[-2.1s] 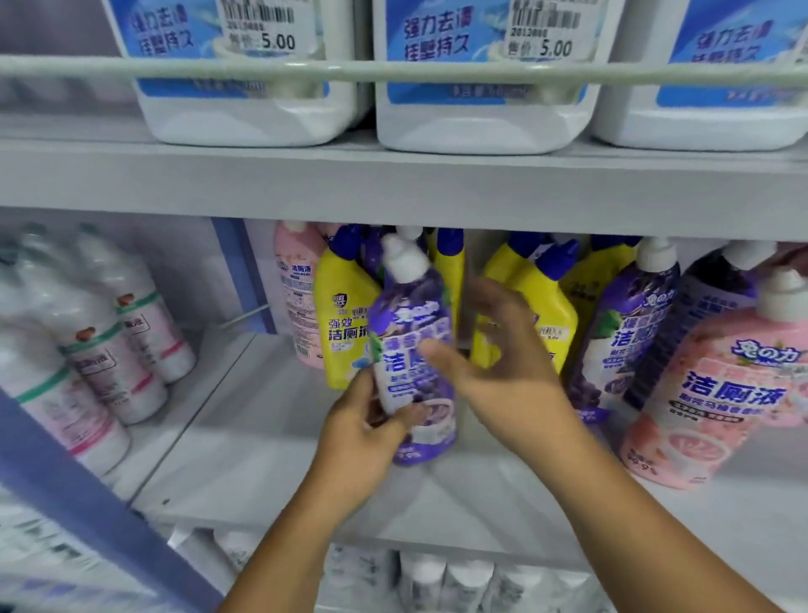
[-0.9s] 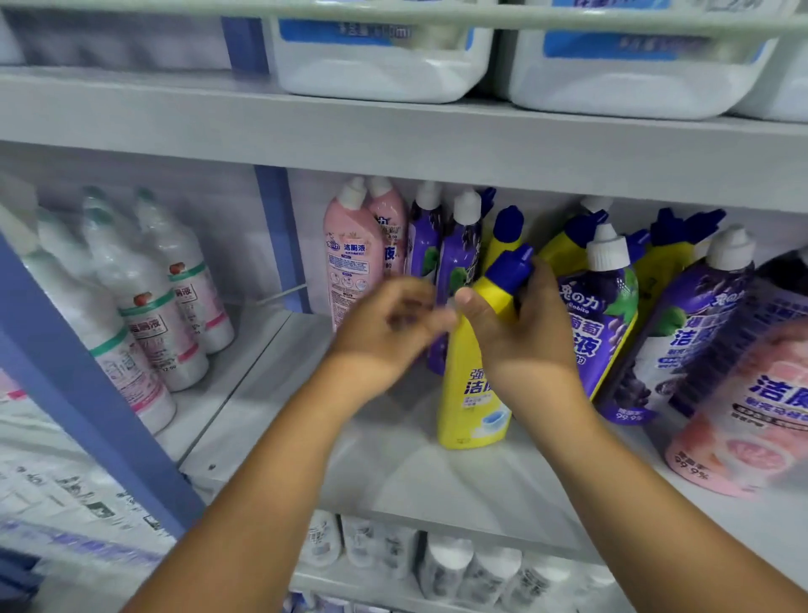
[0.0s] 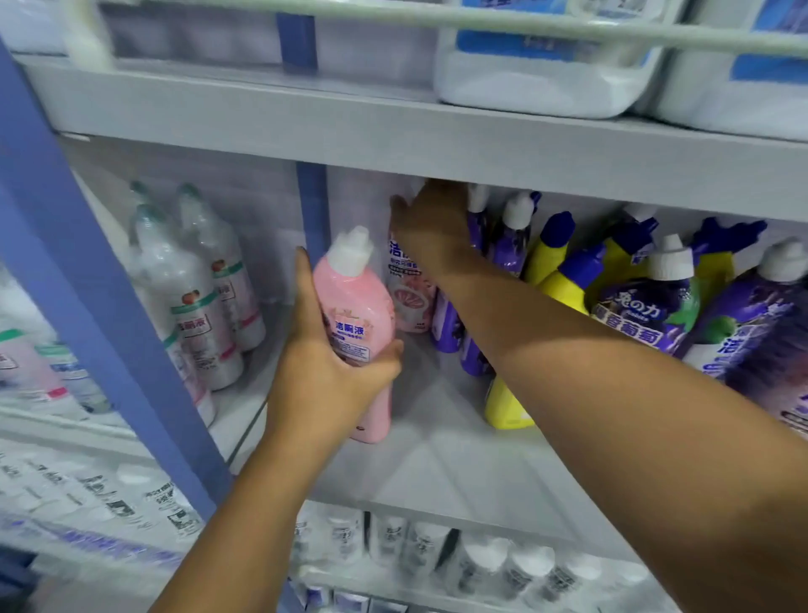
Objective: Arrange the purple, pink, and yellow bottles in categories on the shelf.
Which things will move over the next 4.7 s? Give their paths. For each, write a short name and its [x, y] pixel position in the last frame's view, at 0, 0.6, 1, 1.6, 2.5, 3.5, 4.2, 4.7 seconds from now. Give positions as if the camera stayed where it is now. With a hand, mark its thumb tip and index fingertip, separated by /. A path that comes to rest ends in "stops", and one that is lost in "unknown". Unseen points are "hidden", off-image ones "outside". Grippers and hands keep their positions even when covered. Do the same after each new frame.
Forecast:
pink peach cleaner bottle: [356, 335] [324, 343] [354, 338] [628, 452] outside outside stops
pink peach cleaner bottle: [410, 268] [402, 347] [456, 357] outside outside outside outside outside
pink peach cleaner bottle: [804, 412] [804, 412] [804, 412] [804, 412] [804, 412] outside outside outside
left hand: [402, 349]/[303, 251] [363, 377]/[331, 300] [382, 406]/[340, 366] [629, 528]/[604, 457] outside outside/[790, 381] outside outside
right hand: [414, 195]/[417, 205] [436, 257]/[439, 247] [432, 360]/[474, 311] [716, 509]/[772, 448] outside outside outside outside

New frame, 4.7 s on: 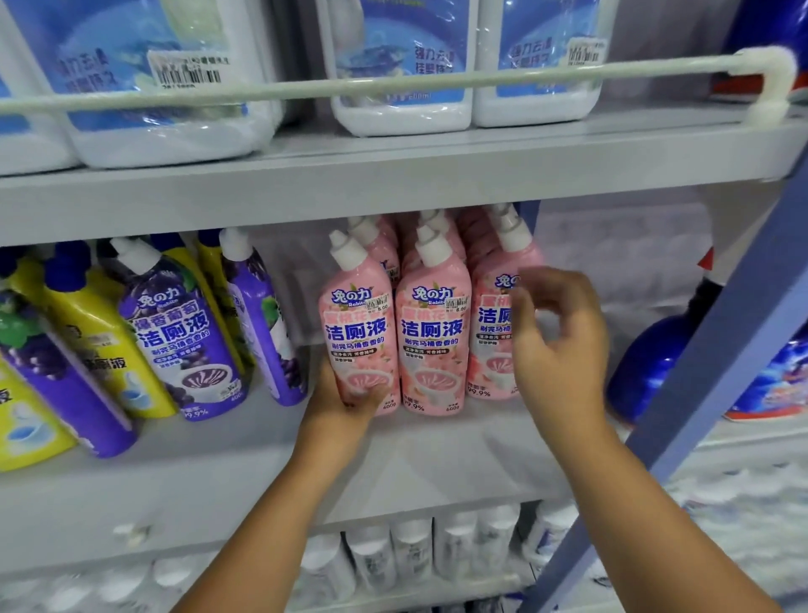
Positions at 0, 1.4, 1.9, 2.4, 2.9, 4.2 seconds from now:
purple grape cleaner bottle: [53, 377] [53, 377] [53, 377] [46, 362] [67, 362] [172, 364]
purple grape cleaner bottle: [179, 335] [179, 335] [179, 335] [179, 335] [154, 351] [32, 391]
yellow bottle with blue cap: [19, 417] [19, 417] [19, 417] [19, 417] [19, 417] outside
yellow bottle with blue cap: [107, 341] [107, 341] [107, 341] [107, 341] [107, 341] [83, 343]
left hand: [386, 387]/[351, 351] [365, 385]/[358, 356] [271, 424]/[259, 399] [72, 391]/[10, 362] [92, 391]/[54, 345] [2, 393]/outside
right hand: [517, 294]/[524, 273] [489, 351]/[518, 309] [412, 394]/[410, 383] [168, 392]/[188, 351] [120, 384]/[171, 330] [79, 354]/[129, 324]

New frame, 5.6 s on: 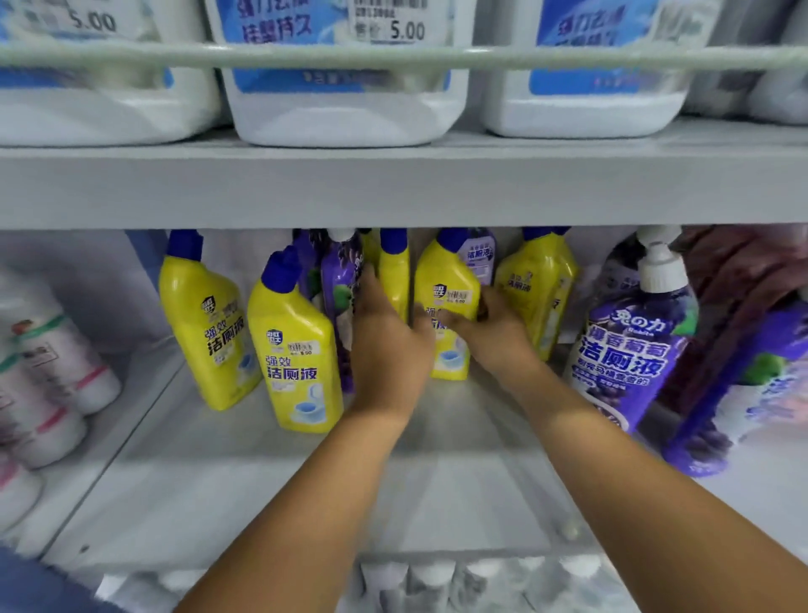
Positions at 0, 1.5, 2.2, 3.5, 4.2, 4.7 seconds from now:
purple grape cleaner bottle: [747, 386] [747, 386] [747, 386] [747, 386] [747, 386] [769, 374]
yellow bottle with blue cap: [446, 306] [302, 329] stops
yellow bottle with blue cap: [393, 284] [156, 374] [156, 374] [156, 374] hidden hidden
yellow bottle with blue cap: [533, 293] [522, 295] [446, 337] [154, 431] [217, 439] [217, 439]
yellow bottle with blue cap: [552, 279] [552, 279] [552, 279] [318, 399] [313, 387] [313, 387]
left hand: [418, 306]/[371, 267] [325, 419]/[307, 404] [456, 358]/[435, 332] [183, 460]/[144, 431] [483, 459]/[467, 415] [639, 399]/[606, 351]
right hand: [440, 315]/[454, 298] [479, 311]/[512, 298] [478, 300]/[473, 306] [329, 421]/[341, 377] [591, 391]/[597, 375] [706, 425]/[752, 373]

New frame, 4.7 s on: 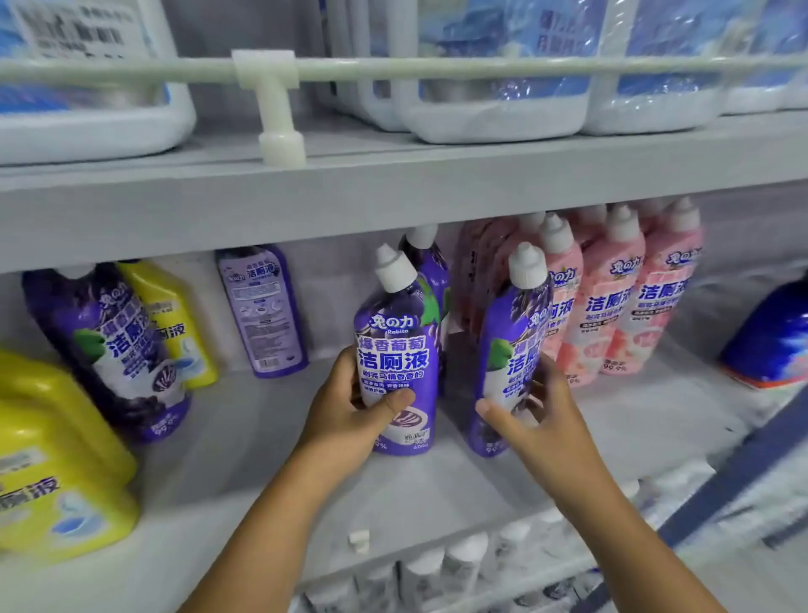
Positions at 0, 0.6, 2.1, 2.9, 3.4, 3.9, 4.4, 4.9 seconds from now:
purple grape cleaner bottle: [396, 358] [216, 379] [169, 366] stops
purple grape cleaner bottle: [509, 354] [346, 343] [359, 365] [367, 369] stops
purple grape cleaner bottle: [429, 284] [429, 284] [408, 287] [400, 281] [397, 276] [388, 275] [380, 269] [333, 257]
purple grape cleaner bottle: [264, 310] [264, 310] [264, 310] [266, 289] [317, 289] [321, 283] [321, 284] [309, 298]
left hand: [411, 398]/[390, 354] [246, 404]/[213, 374] [361, 418]/[342, 376] [314, 298]/[233, 285] [340, 328]/[309, 315] [324, 307]/[322, 309] [338, 321]/[316, 313] [158, 402]/[102, 391]
right hand: [480, 408]/[514, 352] [308, 396]/[360, 348] [409, 316]/[412, 294] [371, 321]/[408, 292] [371, 321]/[409, 289] [381, 311]/[392, 307] [387, 314]/[395, 300] [367, 395]/[372, 354]

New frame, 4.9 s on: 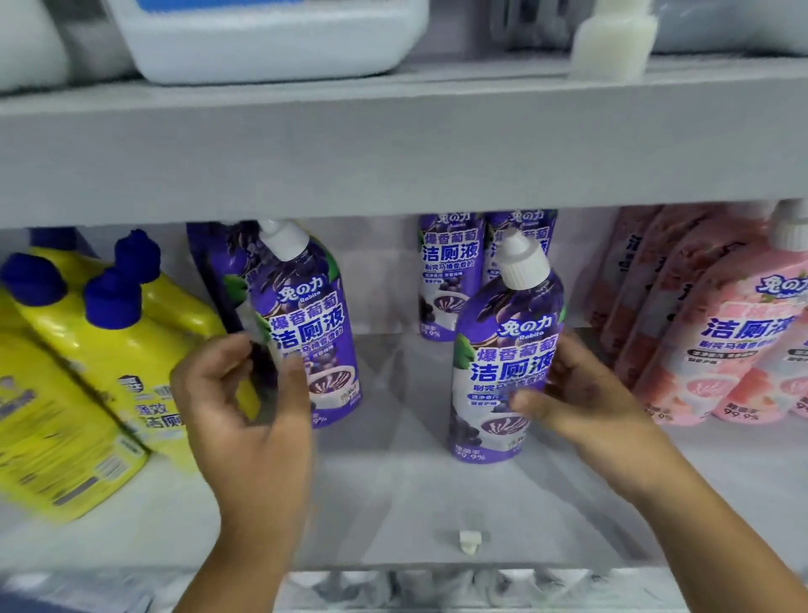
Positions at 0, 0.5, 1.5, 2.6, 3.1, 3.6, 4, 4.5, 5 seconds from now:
purple grape cleaner bottle: [306, 329] [355, 327] [452, 283] [457, 261] stops
purple grape cleaner bottle: [505, 354] [510, 347] [527, 283] [415, 278] stops
purple grape cleaner bottle: [234, 284] [234, 284] [234, 284] [239, 319] [248, 384] [151, 422] [183, 423] [320, 387] [437, 343]
purple grape cleaner bottle: [204, 263] [204, 263] [204, 263] [204, 263] [204, 263] [190, 243] [259, 301] [458, 362] [527, 343]
left hand: [299, 359]/[254, 339] [373, 359]/[352, 332] [462, 309]/[430, 279] [312, 380]/[241, 340] [290, 417]/[238, 373] [215, 442]/[158, 404] [228, 451]/[190, 410] [334, 418]/[316, 376] [443, 379]/[418, 334]
right hand: [509, 394]/[507, 343] [506, 388]/[510, 340] [518, 308]/[534, 269] [239, 235]/[245, 219] [222, 233]/[225, 235] [152, 217]/[180, 232] [233, 233]/[238, 224] [455, 264]/[470, 244] [508, 372]/[534, 323]

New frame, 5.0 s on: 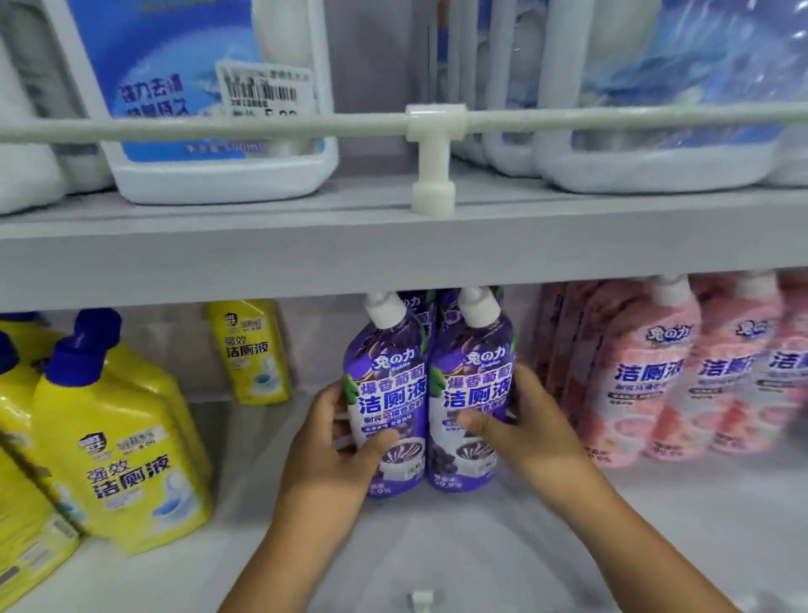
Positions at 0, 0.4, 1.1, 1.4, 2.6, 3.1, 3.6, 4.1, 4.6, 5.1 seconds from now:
purple grape cleaner bottle: [386, 398] [408, 367] [410, 369] [413, 363] stops
purple grape cleaner bottle: [470, 394] [485, 357] [479, 364] [486, 360] stops
yellow bottle with blue cap: [145, 386] [145, 386] [145, 386] [145, 386] [145, 386] [145, 386] [145, 386] [228, 402] [302, 400] [310, 369]
yellow bottle with blue cap: [23, 531] [23, 531] [23, 531] [23, 531] outside [29, 502] [35, 500] [103, 488] [182, 484] [242, 382]
yellow bottle with blue cap: [116, 455] [116, 455] [116, 455] [116, 455] [271, 390] [289, 344] [203, 333] stops
left hand: [395, 433]/[369, 390] [406, 390]/[395, 355] [418, 401]/[399, 378] [319, 463]/[305, 435] outside outside outside [99, 587]/[21, 510] [137, 581]/[143, 478] [231, 434]/[211, 412]
right hand: [454, 423]/[474, 375] [479, 363]/[491, 333] [481, 397]/[485, 366] [394, 448]/[390, 431] [276, 410]/[294, 391] [305, 350]/[315, 317] [175, 388]/[191, 361] [224, 423]/[229, 391] [299, 418]/[308, 386] [309, 396]/[312, 373]

